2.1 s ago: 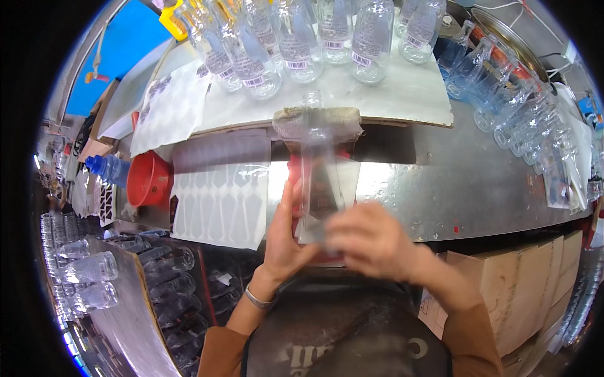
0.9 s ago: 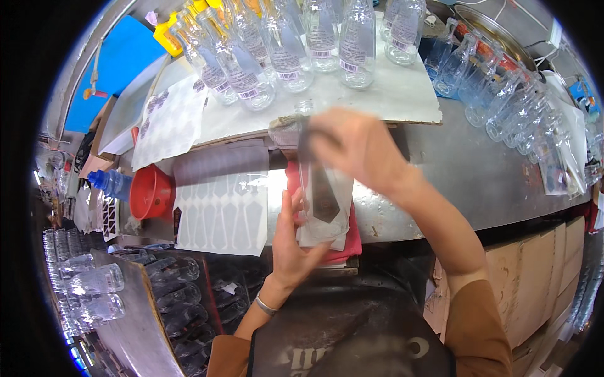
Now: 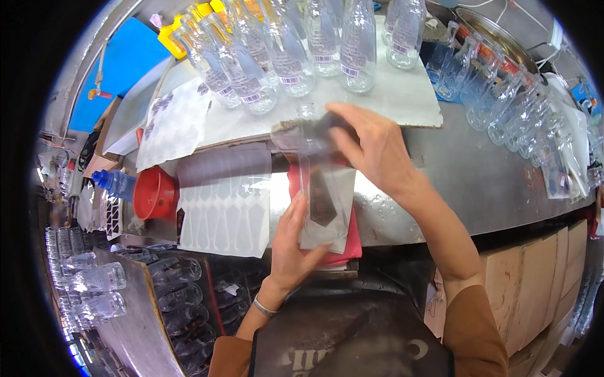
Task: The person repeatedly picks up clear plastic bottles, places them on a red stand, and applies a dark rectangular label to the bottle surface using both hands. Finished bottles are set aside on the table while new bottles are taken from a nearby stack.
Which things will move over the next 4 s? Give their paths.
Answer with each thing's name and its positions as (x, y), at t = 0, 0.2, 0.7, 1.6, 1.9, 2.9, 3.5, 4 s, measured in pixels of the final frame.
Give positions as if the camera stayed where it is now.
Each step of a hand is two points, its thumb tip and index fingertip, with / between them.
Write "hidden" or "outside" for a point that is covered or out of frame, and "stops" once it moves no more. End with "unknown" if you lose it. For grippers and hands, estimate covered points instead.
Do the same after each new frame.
black squeegee card: (332, 130) (320, 126) (370, 143) (333, 250) (377, 236) (406, 229) (408, 230) (404, 236)
clear barcode label: (148, 129) (148, 129) (148, 129) (148, 129) (148, 129) (148, 128) (152, 129) (164, 135)
left hand: (327, 241)/(302, 194) (305, 224)/(284, 179) (314, 144)/(314, 163) (323, 243)/(295, 192) (339, 234)/(289, 176) (173, 125)/(149, 128) (179, 124)/(168, 130) (192, 133)/(180, 139)
right hand: (337, 133)/(332, 108) (327, 129)/(322, 105) (375, 136)/(372, 116) (344, 247)/(330, 230) (360, 190)/(341, 207) (396, 199)/(395, 184) (396, 200)/(396, 187) (391, 208)/(391, 194)

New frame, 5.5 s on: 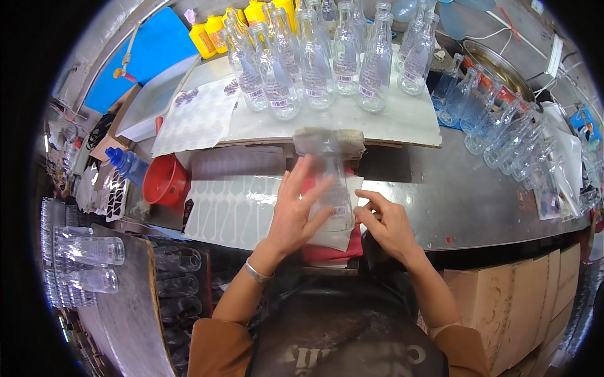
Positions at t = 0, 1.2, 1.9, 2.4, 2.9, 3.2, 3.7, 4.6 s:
black squeegee card: (373, 247) (367, 233) (366, 229) (360, 192) (341, 260) (337, 220) (330, 156) hidden
left hand: (326, 209)/(332, 179) (329, 204)/(328, 174) (327, 205)/(326, 173) (328, 206)/(327, 174) (334, 241)/(313, 185) (339, 235)/(305, 187) (337, 240)/(290, 187) (337, 239)/(289, 189)
right hand: (356, 210)/(358, 192) (342, 204)/(346, 189) (344, 199)/(346, 188) (363, 186)/(358, 169) (348, 243)/(333, 239) (321, 225)/(320, 219) (347, 173)/(342, 161) (330, 173)/(333, 163)

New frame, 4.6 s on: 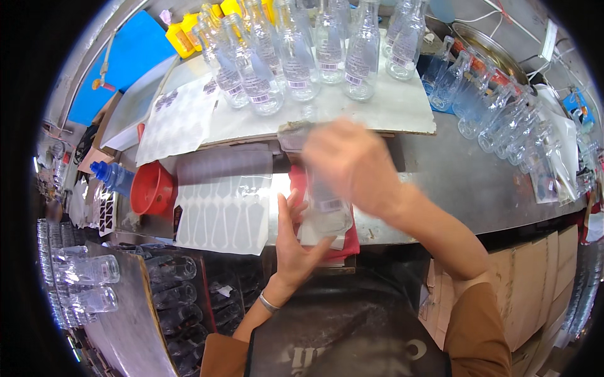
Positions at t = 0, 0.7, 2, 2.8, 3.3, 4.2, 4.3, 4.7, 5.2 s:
clear bottle: (324, 181) (319, 173) (405, 54) stops
clear bottle: (450, 83) (450, 83) (450, 83) (400, 167) (325, 188) (326, 182) stops
black squeegee card: hidden (348, 216) (460, 48) (443, 153) (427, 200) (406, 250) (410, 252) (402, 250) (405, 250)
dark tie-shaped label: (177, 217) (177, 217) (177, 217) (177, 217) (177, 217) (177, 217) (177, 217) (190, 227) (197, 236)
left hand: (332, 237)/(278, 189) (312, 176)/(305, 160) (332, 212)/(319, 172) (358, 225)/(346, 162) (321, 212)/(305, 175) (233, 240)/(209, 224) (229, 245)/(207, 227) (228, 238)/(209, 222) (213, 248)/(210, 243)
right hand: (321, 170)/(323, 160) (351, 226)/(350, 214) (448, 5)/outside (401, 94)/(420, 80) (347, 219)/(347, 195) (399, 204)/(394, 195) (405, 202)/(400, 194) (396, 205)/(391, 196) (402, 209)/(396, 201)

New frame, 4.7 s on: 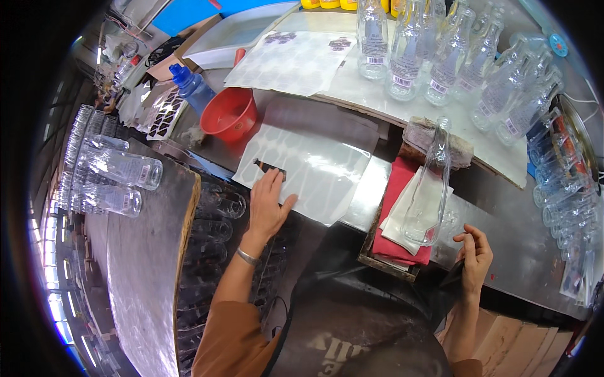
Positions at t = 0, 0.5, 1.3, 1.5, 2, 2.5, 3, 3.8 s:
black squeegee card: (453, 278) (453, 278) (456, 279) (457, 278) (454, 281) (447, 274) (438, 265) (438, 251)
dark tie-shaped label: (271, 170) (274, 183) (262, 177) (286, 131) (352, 182) (399, 189) (472, 202) (462, 191)
left hand: (292, 197)/(280, 173) (272, 200)/(272, 194) (250, 180)/(253, 175) (279, 138)/(280, 133) (326, 192)/(329, 191) (420, 176)/(439, 170) (412, 211)/(423, 197) (422, 198)/(431, 161)
right hand: (466, 236)/(464, 226) (467, 241)/(464, 231) (470, 240)/(466, 234) (471, 240)/(466, 234) (463, 247)/(460, 237) (413, 240)/(433, 213) (429, 236)/(443, 207) (427, 214)/(435, 193)

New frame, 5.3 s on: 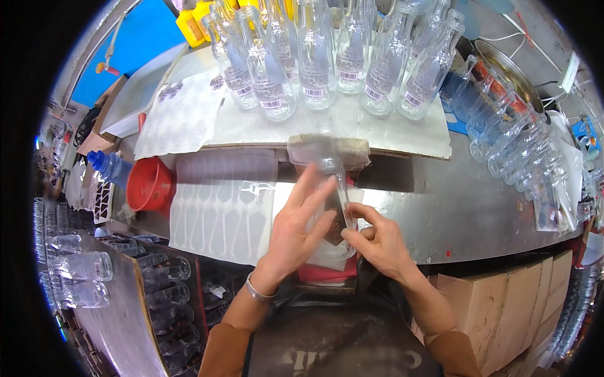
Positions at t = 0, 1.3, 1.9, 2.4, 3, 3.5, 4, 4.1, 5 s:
black squeegee card: (368, 264) (361, 154) (351, 133) (372, 218) (368, 216) (344, 152) (329, 215) (349, 158) (371, 276)
left hand: (330, 214)/(333, 178) (331, 215)/(333, 181) (330, 214)/(333, 179) (331, 166)/(320, 169) (320, 172)/(320, 168) (325, 257)/(306, 202) (329, 257)/(305, 203) (327, 257)/(305, 203) (321, 258)/(311, 206)
right hand: (345, 234)/(348, 207) (354, 152)/(348, 134) (352, 132)/(343, 114) (349, 166)/(348, 184) (340, 168)/(339, 183) (350, 157)/(337, 136) (339, 214)/(331, 200) (348, 180)/(339, 163) (366, 276)/(358, 270)

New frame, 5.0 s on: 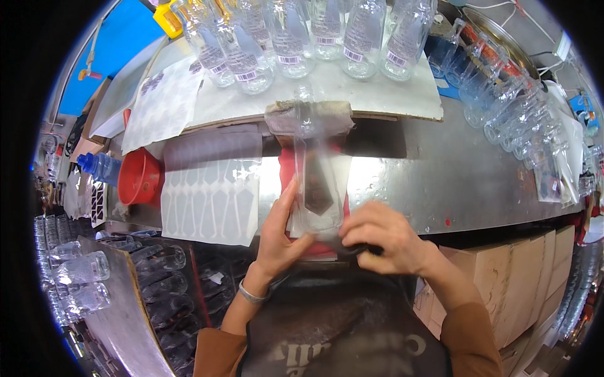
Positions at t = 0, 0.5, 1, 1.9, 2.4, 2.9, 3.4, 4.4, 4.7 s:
black squeegee card: (363, 248) (334, 109) (325, 259) (335, 130) (315, 258) (358, 236) (360, 240) (386, 229) (388, 235)
dark tie-shaped label: (317, 187) (317, 187) (317, 187) (317, 187) (317, 187) (317, 186) (314, 173) (322, 176) (322, 176)
clear barcode label: (196, 66) (196, 66) (196, 66) (196, 66) (196, 66) (196, 66) (196, 66) (182, 86) (175, 106)
left hand: (312, 233)/(296, 179) (306, 227)/(284, 175) (284, 136)/(292, 138) (284, 140)/(296, 138) (283, 229)/(255, 176) (329, 227)/(286, 172) (322, 225)/(296, 180) (195, 99)/(183, 97) (199, 118)/(187, 114)
right hand: (359, 249)/(348, 242) (337, 112)/(330, 85) (335, 267)/(318, 257) (342, 131)/(333, 112) (320, 250)/(309, 245) (371, 229)/(359, 219) (343, 219)/(344, 195) (379, 200)/(379, 188) (383, 204)/(383, 191)

